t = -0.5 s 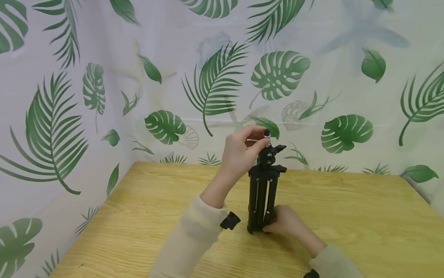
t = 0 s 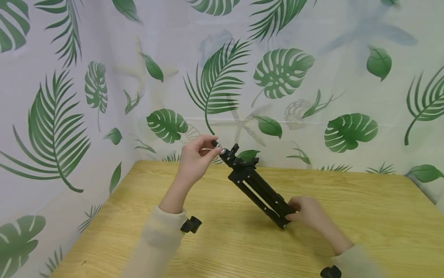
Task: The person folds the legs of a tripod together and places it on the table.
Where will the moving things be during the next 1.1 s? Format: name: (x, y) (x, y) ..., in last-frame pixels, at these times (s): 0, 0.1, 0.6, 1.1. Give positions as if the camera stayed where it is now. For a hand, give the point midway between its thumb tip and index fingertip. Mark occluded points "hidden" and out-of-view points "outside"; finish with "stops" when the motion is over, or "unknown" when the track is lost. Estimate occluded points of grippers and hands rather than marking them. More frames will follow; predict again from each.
black folded tripod: (255, 185) (255, 188) (258, 199) (261, 209)
left hand: (228, 144) (222, 150) (219, 178) (220, 196)
right hand: (287, 209) (291, 207) (302, 203) (305, 205)

